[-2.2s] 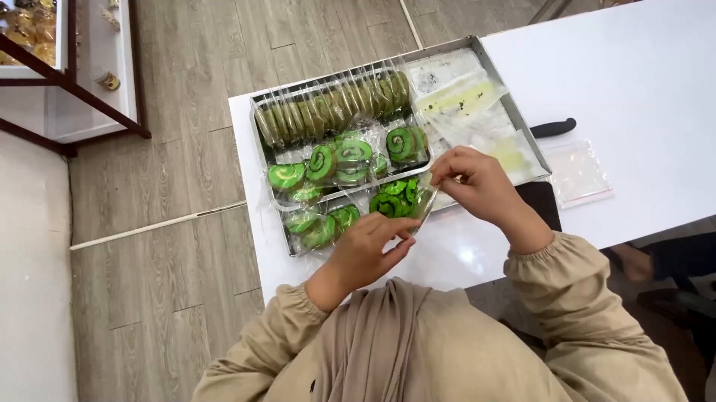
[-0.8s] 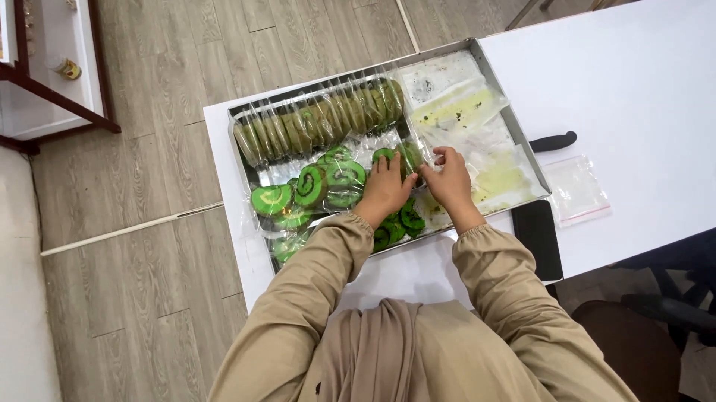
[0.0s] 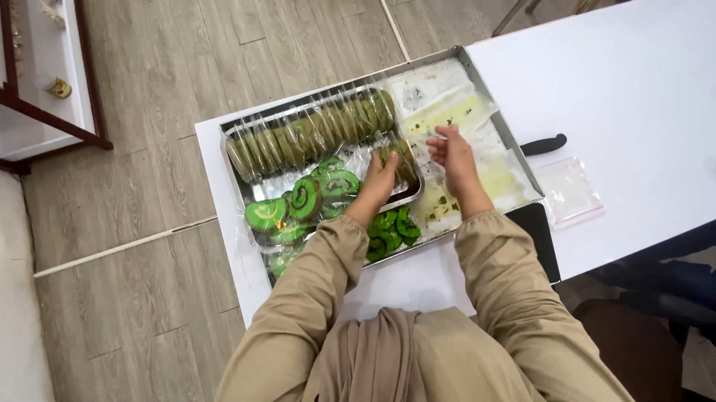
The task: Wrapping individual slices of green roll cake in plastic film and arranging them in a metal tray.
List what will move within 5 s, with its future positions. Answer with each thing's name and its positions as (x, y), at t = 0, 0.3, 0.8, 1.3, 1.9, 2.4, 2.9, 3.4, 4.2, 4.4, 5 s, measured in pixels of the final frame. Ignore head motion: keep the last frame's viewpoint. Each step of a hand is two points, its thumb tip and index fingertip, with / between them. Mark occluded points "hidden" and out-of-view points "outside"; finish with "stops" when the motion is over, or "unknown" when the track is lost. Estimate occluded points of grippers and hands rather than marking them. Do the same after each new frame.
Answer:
wrapped green roll cake slice: (304, 198) (305, 198) (306, 198) (308, 198) (409, 274) (414, 298) (416, 299) (409, 308) outside (427, 376) (434, 386)
left hand: (398, 152)/(375, 155) (342, 174)/(335, 156) (337, 220)/(332, 199) (314, 191)/(312, 191) (387, 296)/(387, 227) (393, 277)/(407, 266) (378, 271)/(378, 256) (380, 289)/(395, 278) (390, 383)/(395, 374) (419, 369)/(425, 351) (436, 362)/(445, 347)
right hand: (453, 127)/(435, 129) (475, 123)/(496, 106) (428, 194)/(422, 186) (452, 229)/(444, 224) (425, 262)/(417, 241) (451, 271)/(428, 265) (474, 268)/(432, 269) (446, 288)/(446, 275) (520, 396)/(540, 350) (573, 380)/(598, 356) (473, 374)/(464, 370)

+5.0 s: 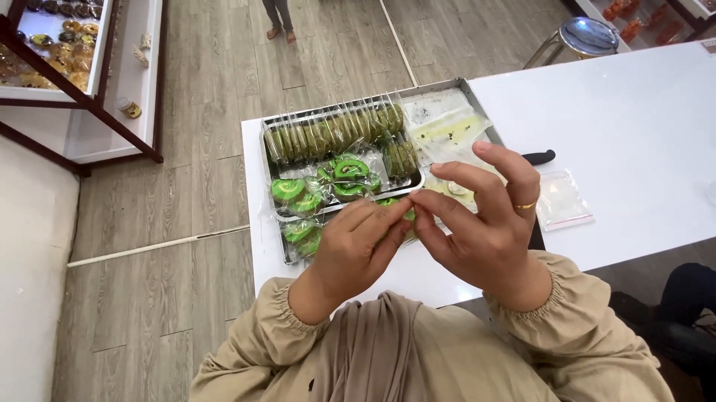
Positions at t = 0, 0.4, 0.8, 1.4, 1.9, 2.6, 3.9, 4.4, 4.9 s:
wrapped green roll cake slice: (403, 243) (407, 252) (388, 227) (417, 210) (423, 214) (427, 231) (393, 160) (385, 159) (384, 161)
left hand: (406, 223)/(410, 201) (391, 232)/(397, 222) (353, 206)/(364, 200) (354, 200)/(355, 192) (354, 226)/(355, 215) (346, 232)/(363, 243) (343, 194)/(337, 184) (361, 180)/(346, 175) (360, 184)/(351, 178)
right hand: (423, 195)/(418, 198) (534, 160)/(544, 170) (437, 203)/(423, 186) (449, 186)/(449, 181) (470, 204)/(474, 198) (488, 209)/(476, 226) (406, 144)/(401, 144) (406, 136)/(404, 133) (466, 135)/(480, 129)

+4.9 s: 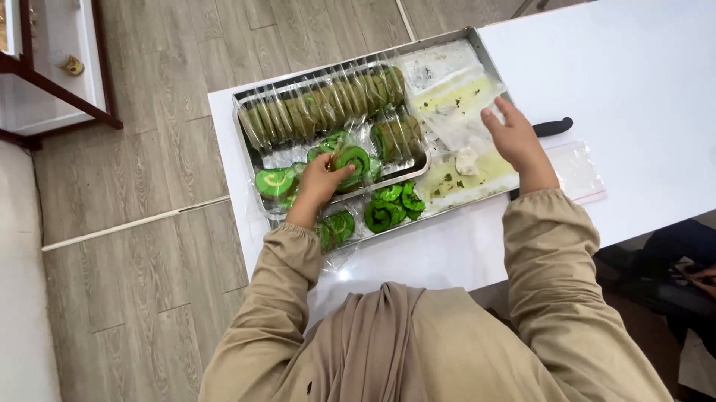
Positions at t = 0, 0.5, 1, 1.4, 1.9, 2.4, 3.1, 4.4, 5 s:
wrapped green roll cake slice: (351, 165) (371, 198) (394, 222) (397, 222) (401, 263) (405, 279) (386, 246) (424, 243) (402, 223)
left hand: (359, 170)/(347, 161) (383, 213)/(348, 157) (362, 196)/(376, 185) (365, 203)/(377, 187) (387, 220)/(388, 216) (407, 243)/(397, 237) (328, 201)/(332, 202) (367, 233)/(373, 220) (368, 218)/(370, 210)
right hand: (483, 110)/(497, 101) (392, 200)/(384, 171) (418, 211)/(415, 188) (444, 195)/(432, 190) (403, 232)/(401, 240) (409, 258)/(414, 258) (426, 256)/(422, 210) (479, 211)/(463, 210) (441, 208)/(428, 204)

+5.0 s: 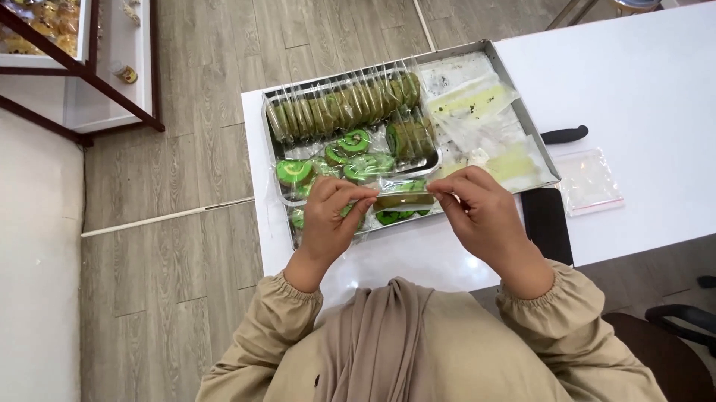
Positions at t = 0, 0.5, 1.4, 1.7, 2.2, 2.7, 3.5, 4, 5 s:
wrapped green roll cake slice: (403, 201) (402, 168) (393, 145) stops
wrapped green roll cake slice: (365, 169) (362, 170) (359, 162) (372, 183) (398, 208) (407, 219) (410, 228) (412, 233) (381, 228)
left hand: (372, 197)/(374, 190) (350, 183)/(352, 162) (336, 154)/(345, 153) (344, 156)/(356, 145) (377, 182)/(385, 174) (399, 202)/(403, 188) (411, 226)/(419, 212) (408, 218)/(414, 202) (346, 211)/(359, 202)
right hand: (441, 190)/(428, 184) (430, 159)/(423, 154) (408, 154)/(414, 148) (391, 169)/(388, 163) (415, 188)/(426, 177) (420, 178)/(412, 185) (433, 206)/(426, 209) (421, 207)/(421, 199) (529, 166)/(531, 160)

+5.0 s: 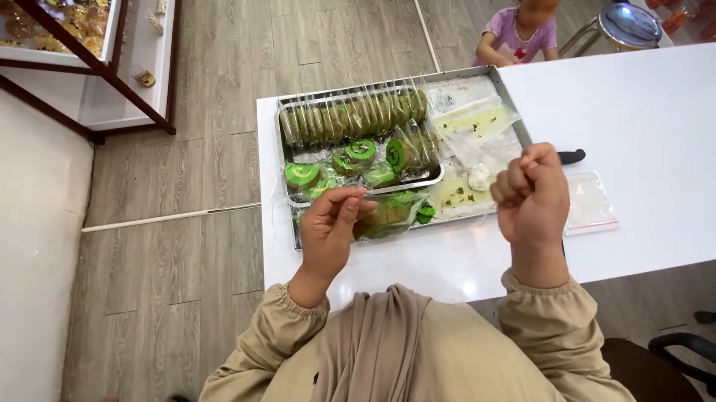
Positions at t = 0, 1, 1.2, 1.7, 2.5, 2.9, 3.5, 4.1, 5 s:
wrapped green roll cake slice: (386, 218) (417, 207) (429, 227) (424, 205) (427, 228) (428, 227) (452, 190) (470, 192) (391, 164)
wrapped green roll cake slice: (380, 175) (380, 175) (380, 175) (380, 175) (380, 175) (380, 175) (380, 175) (380, 175) (334, 157)
left hand: (354, 199)/(366, 192) (380, 213)/(384, 204) (373, 211)/(377, 203) (380, 218)/(374, 199) (364, 230)/(375, 245) (372, 246)/(381, 229) (397, 193)/(405, 171) (377, 195)/(376, 187) (314, 159)/(316, 160)
right hand: (528, 170)/(530, 164) (441, 205)/(444, 203) (460, 200)/(460, 197) (476, 167)/(478, 168) (487, 194)/(482, 221) (496, 196)/(480, 215) (498, 172)/(490, 174) (504, 181)/(499, 178) (395, 143)/(391, 148)

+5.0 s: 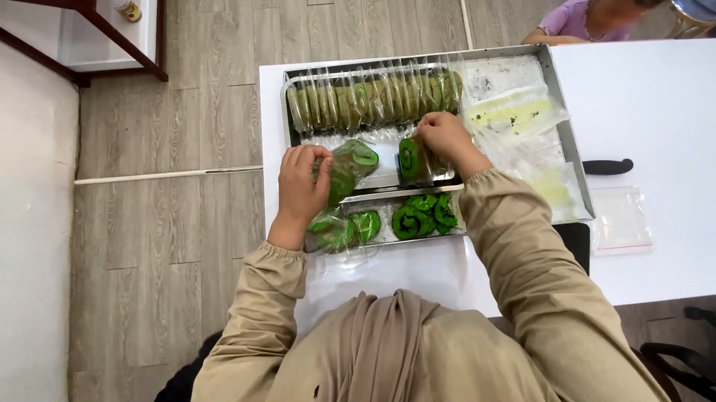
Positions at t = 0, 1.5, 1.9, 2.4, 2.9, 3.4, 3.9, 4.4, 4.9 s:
wrapped green roll cake slice: (351, 163) (407, 197) (428, 267) (442, 284) (429, 271) (418, 279) (425, 271) (451, 263) (462, 287)
left hand: (327, 158)/(328, 160) (388, 176)/(391, 173) (418, 226)/(430, 208) (415, 262)/(432, 243) (422, 250)/(437, 235) (410, 240)/(410, 199) (392, 232)/(405, 226) (401, 247)/(400, 237) (406, 256)/(411, 254)
right hand: (420, 137)/(414, 141) (462, 159)/(473, 141) (440, 211)/(435, 213) (531, 199)/(532, 205) (447, 257)/(432, 208) (525, 244)/(414, 222) (483, 239)/(478, 228) (505, 241)/(516, 232) (523, 261)/(512, 270)

